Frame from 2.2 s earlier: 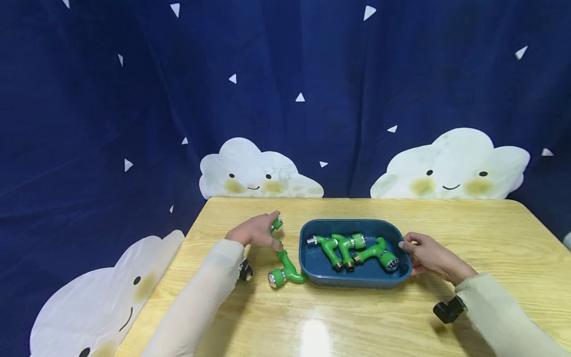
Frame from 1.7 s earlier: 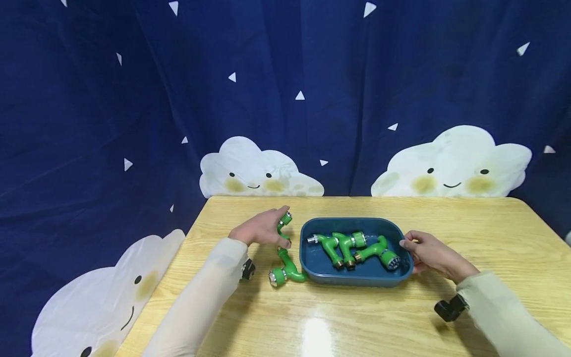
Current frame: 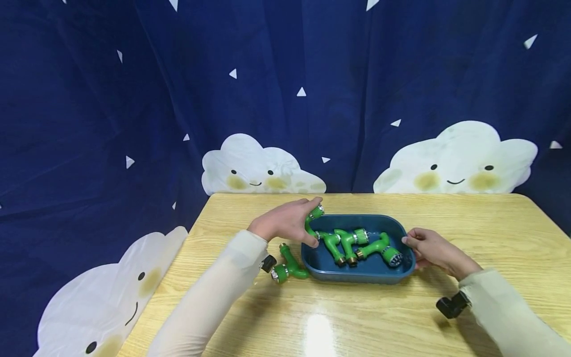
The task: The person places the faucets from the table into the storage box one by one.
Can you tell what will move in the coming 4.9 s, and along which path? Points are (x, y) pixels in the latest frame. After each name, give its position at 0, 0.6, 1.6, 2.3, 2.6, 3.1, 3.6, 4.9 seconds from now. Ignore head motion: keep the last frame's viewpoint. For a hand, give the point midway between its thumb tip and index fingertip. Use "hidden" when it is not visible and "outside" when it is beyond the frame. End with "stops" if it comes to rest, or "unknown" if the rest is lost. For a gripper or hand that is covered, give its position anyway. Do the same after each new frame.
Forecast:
green faucet: (310, 219) (328, 222) (342, 234) (353, 235) (360, 235) (371, 237) (378, 242) (383, 243)
left hand: (323, 220) (340, 224) (352, 238) (362, 238) (369, 239) (377, 245) (382, 250) (387, 249)

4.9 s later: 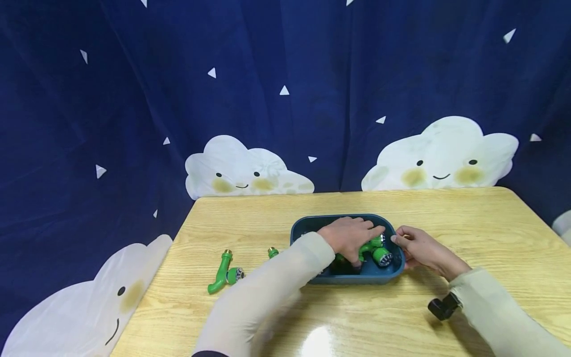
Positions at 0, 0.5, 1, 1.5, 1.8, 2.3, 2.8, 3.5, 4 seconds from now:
left hand: (376, 248) (379, 248) (379, 247) (375, 241) (369, 234) (353, 225) (333, 219) (315, 216) (295, 219)

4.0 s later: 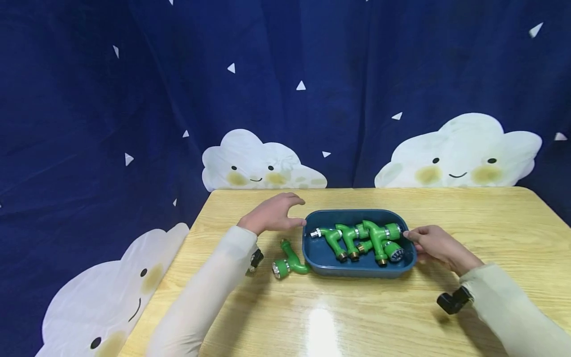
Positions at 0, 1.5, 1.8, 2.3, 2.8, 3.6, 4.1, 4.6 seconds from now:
green faucet: (292, 263) (291, 264) (292, 263) (289, 258) (285, 252) (290, 245) (284, 241) (284, 239)
left hand: (308, 212) (290, 248) (291, 247) (295, 240) (303, 235) (299, 241) (287, 225) (293, 224)

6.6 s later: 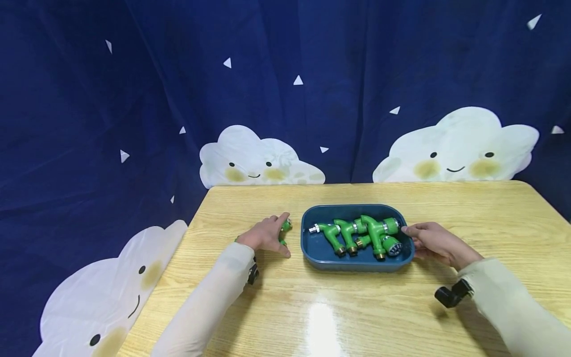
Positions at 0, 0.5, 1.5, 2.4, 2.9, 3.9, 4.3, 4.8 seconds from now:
green faucet: (283, 232) (283, 232) (284, 232) (280, 230) (280, 224) (286, 211) (295, 213) (314, 218)
left hand: (292, 233) (292, 233) (294, 232) (292, 230) (292, 226) (300, 211) (310, 215) (326, 221)

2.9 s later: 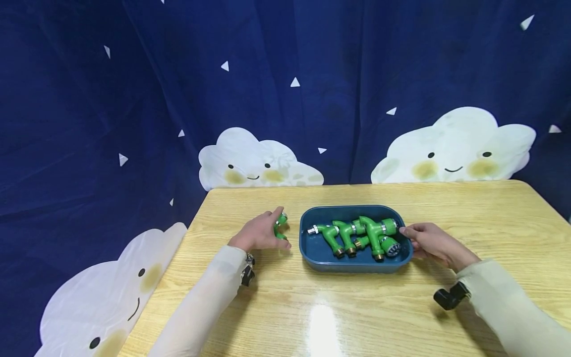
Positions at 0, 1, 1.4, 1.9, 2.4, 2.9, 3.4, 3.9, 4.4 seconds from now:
green faucet: (278, 225) (285, 212) (293, 215) (312, 219) (325, 221) (332, 222) (338, 223) (345, 224) (351, 226)
left hand: (291, 228) (299, 212) (308, 216) (324, 222) (336, 226) (341, 228) (347, 227) (354, 228) (359, 230)

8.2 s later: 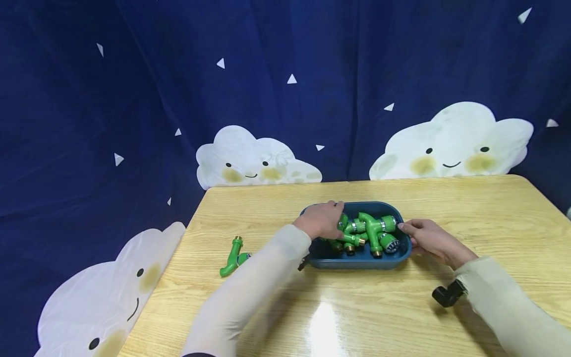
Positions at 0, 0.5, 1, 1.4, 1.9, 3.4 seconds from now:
left hand: (347, 219) (339, 215) (325, 209) (311, 211) (297, 217) (244, 243)

